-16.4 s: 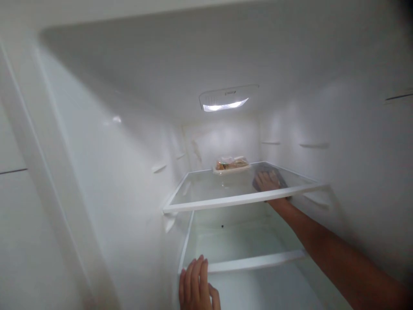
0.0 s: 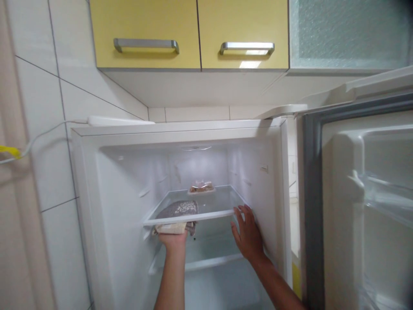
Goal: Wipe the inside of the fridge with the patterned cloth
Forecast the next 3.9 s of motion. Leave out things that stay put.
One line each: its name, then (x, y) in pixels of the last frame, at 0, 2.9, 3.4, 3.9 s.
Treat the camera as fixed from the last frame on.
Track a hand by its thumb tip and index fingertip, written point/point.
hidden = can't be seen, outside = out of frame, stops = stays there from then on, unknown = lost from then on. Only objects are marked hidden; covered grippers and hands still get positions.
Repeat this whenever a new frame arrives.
patterned grey-purple cloth: (176, 217) hidden hidden (225, 216)

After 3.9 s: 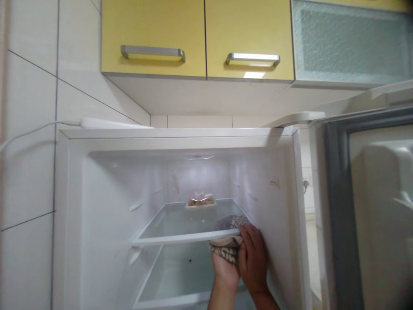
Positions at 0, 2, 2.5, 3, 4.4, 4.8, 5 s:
patterned grey-purple cloth: (228, 237) hidden (143, 282) (135, 254) hidden (211, 226) (234, 228)
right hand: (245, 247)/(240, 229) (242, 244)/(240, 230) (243, 246)/(239, 230) (243, 246)/(239, 229) (243, 241)/(238, 227) (235, 243)/(228, 221) (230, 239)/(223, 217)

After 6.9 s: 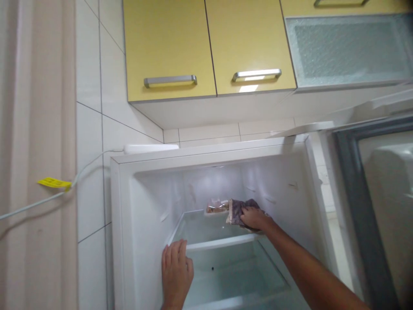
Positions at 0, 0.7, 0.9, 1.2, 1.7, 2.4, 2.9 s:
patterned grey-purple cloth: (243, 214) (192, 238) (190, 228) (187, 218) (187, 221) (235, 231) (211, 242)
left hand: (183, 256)/(186, 242) (184, 258)/(186, 244) (185, 257)/(187, 244) (185, 256)/(187, 241) (185, 255)/(185, 239) (186, 258)/(190, 242) (178, 264)/(179, 246)
right hand: (240, 215)/(242, 213) (190, 239)/(185, 233) unknown

